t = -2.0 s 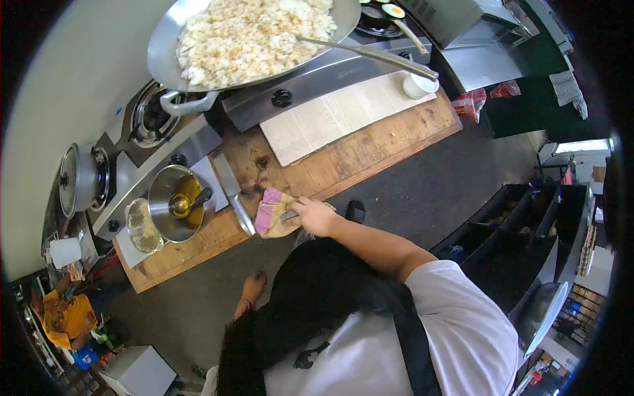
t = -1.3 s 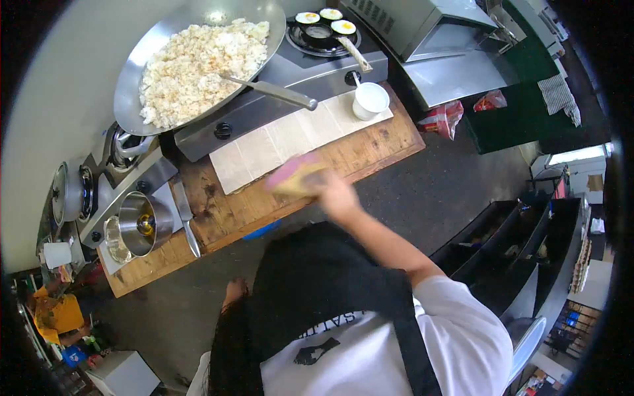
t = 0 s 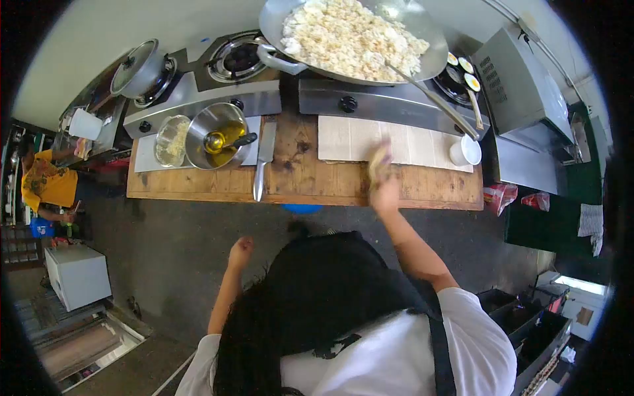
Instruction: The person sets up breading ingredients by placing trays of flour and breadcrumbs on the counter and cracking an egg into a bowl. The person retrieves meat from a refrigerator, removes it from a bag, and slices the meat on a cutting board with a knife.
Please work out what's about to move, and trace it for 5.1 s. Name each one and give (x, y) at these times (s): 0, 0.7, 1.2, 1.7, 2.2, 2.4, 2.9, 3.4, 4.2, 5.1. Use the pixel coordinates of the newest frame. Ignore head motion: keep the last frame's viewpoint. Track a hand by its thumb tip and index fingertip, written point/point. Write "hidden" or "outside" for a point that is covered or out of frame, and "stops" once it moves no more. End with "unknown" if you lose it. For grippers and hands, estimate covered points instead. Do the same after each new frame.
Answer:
pink and yellow cloth: (379, 163) (301, 203) (322, 180) (317, 161) (304, 208) (306, 148) (292, 147) stops
left hand: (248, 241)/(249, 241) (92, 364)/(77, 363) (82, 356)/(72, 359) (54, 292)/(59, 306) (160, 234)/(164, 226) (185, 216)/(191, 204) (330, 147)/(334, 138) (353, 105)/(341, 110) (356, 111)/(343, 107) (373, 158)/(365, 159)
right hand: (376, 189)/(367, 179) (306, 184)/(287, 182) (331, 168)/(318, 165) (328, 156)/(317, 153) (314, 191)/(304, 192) (306, 169)/(304, 157) (352, 214)/(351, 202) (436, 269)/(437, 266) (406, 292)/(407, 288) (412, 275)/(409, 275)

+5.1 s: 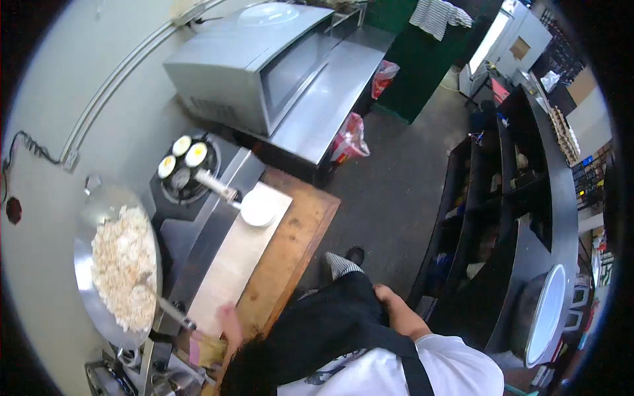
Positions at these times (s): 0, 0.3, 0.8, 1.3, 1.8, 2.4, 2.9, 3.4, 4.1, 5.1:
metal tongs: hidden (345, 0) (345, 0) (345, 0) (345, 0) outside outside (336, 0) (334, 7) (334, 7)
wire fryer basket with black handle: hidden hidden hidden (325, 1) (325, 1) outside outside outside (314, 4) (305, 14)
left hand: (230, 305)/(230, 308) (345, 239)/(344, 233) (385, 153)/(381, 150) (378, 69)/(377, 70) (377, 36)/(373, 35) outside outside outside (351, 7)/(352, 8) (349, 8)/(349, 8)
right hand: (371, 290)/(371, 289) (407, 265)/(407, 264) (419, 164)/(416, 168) (429, 96)/(430, 99) outside outside outside outside outside (303, 0)/(297, 0)

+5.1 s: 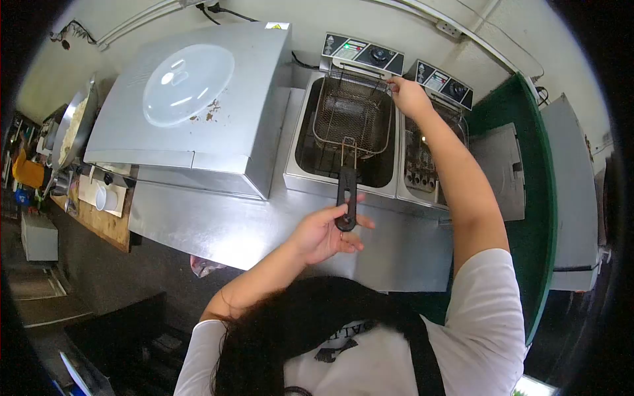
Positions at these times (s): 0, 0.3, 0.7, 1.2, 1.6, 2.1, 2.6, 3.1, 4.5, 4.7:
metal tray of breadcrumbs: hidden hidden hidden hidden hidden hidden hidden hidden (559, 353) (466, 380)
left hand: (339, 202)/(363, 199) (247, 250)/(268, 237) (143, 381)/(186, 393) (315, 314)/(333, 304) (331, 290)/(336, 279) (155, 268)/(155, 236) (555, 300)/(559, 283) unknown
right hand: (395, 92)/(389, 82) (410, 113)/(405, 98) (438, 239)/(440, 226) (431, 338)/(436, 331) (448, 363)/(452, 357) (447, 390)/(449, 385) unknown

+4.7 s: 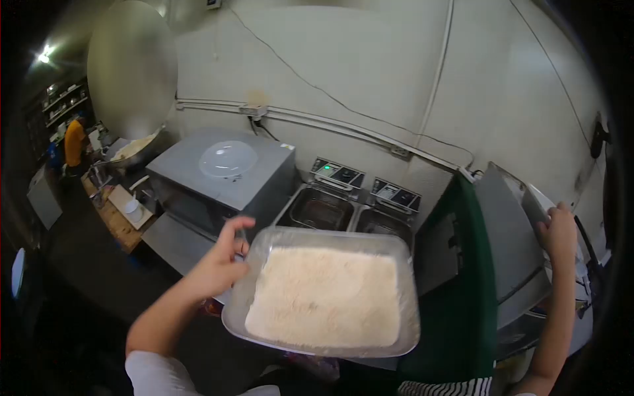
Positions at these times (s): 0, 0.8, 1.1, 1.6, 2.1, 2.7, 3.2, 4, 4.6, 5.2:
metal tray of breadcrumbs: (323, 294) (237, 283) (249, 282) stops
metal tray of flour: (537, 210) (537, 210) (537, 210) (538, 208) (531, 213) (451, 203) (343, 344) (346, 340) (340, 339) (331, 327)
translucent plastic lid: (545, 201) (545, 202) (542, 202) (546, 199) (542, 202) (460, 200) (341, 341) (346, 338) (339, 336) (341, 332)
left hand: (247, 269)/(251, 222) (204, 271)/(206, 252) (216, 266)/(215, 255) (324, 251)/(327, 241) (532, 199)/(522, 216) (362, 177)/(384, 180) (295, 339)/(305, 306) (307, 328)/(311, 325) (306, 326)/(311, 319) (306, 330)/(301, 327)
right hand: (544, 228)/(552, 216) (553, 226)/(557, 228) (548, 225)/(554, 228) (551, 210)/(556, 212) (538, 227)/(545, 222) (528, 203)/(539, 186) (360, 304)/(367, 294) (327, 306)/(329, 299) (307, 301)/(317, 302) (321, 310)/(342, 312)

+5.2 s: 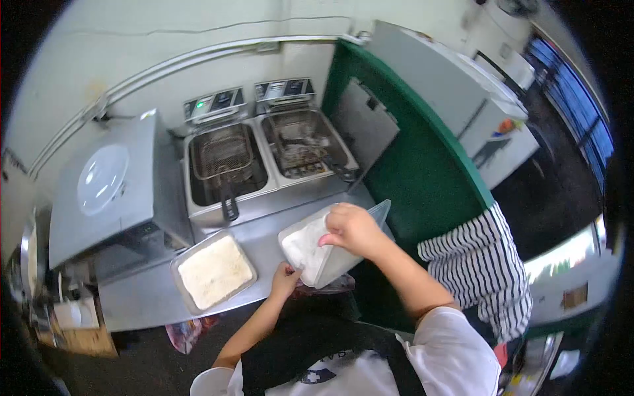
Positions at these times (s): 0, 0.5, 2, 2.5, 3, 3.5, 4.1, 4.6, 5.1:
metal tray of breadcrumbs: (214, 271) (214, 271) (214, 271) (218, 272) (240, 266) stops
metal tray of flour: (317, 247) (332, 240) (361, 225) stops
translucent plastic lid: (352, 247) (547, 91) hidden (476, 69) stops
glass refrigerator door: (495, 142) (495, 142) (495, 142) (495, 142) (493, 156) (515, 169) (525, 193) (521, 197) (537, 208)
white bowl with egg residue: hidden hidden hidden hidden hidden (498, 116) (434, 108) (472, 125) (526, 153)
left hand: (301, 268)/(294, 269) (303, 260)/(304, 258) (281, 270)/(273, 265) (248, 298)/(246, 291) (323, 273)/(330, 265) (478, 170)/(481, 161) (447, 121)/(444, 120) (489, 146)/(486, 145) (511, 196)/(518, 185)

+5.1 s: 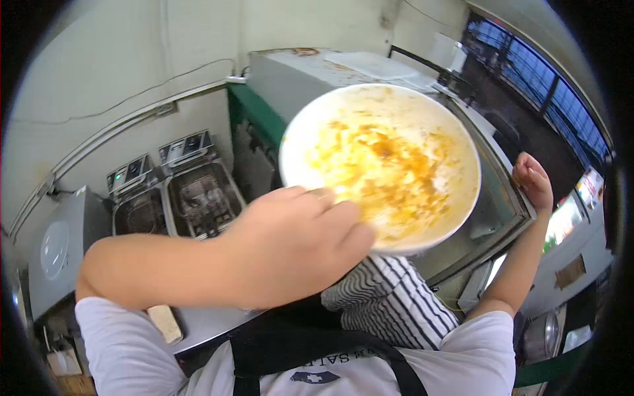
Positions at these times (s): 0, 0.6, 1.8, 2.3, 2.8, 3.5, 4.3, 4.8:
glass refrigerator door: (485, 213) (430, 148) (410, 141) (410, 141) hidden hidden hidden hidden
white bowl with egg residue: (380, 168) (195, 276) (202, 288) stops
left hand: (332, 259)/(340, 240) (198, 321)/(191, 317) (230, 360)/(227, 357) outside unknown
right hand: (530, 170)/(520, 168) (423, 99)/(430, 104) outside unknown

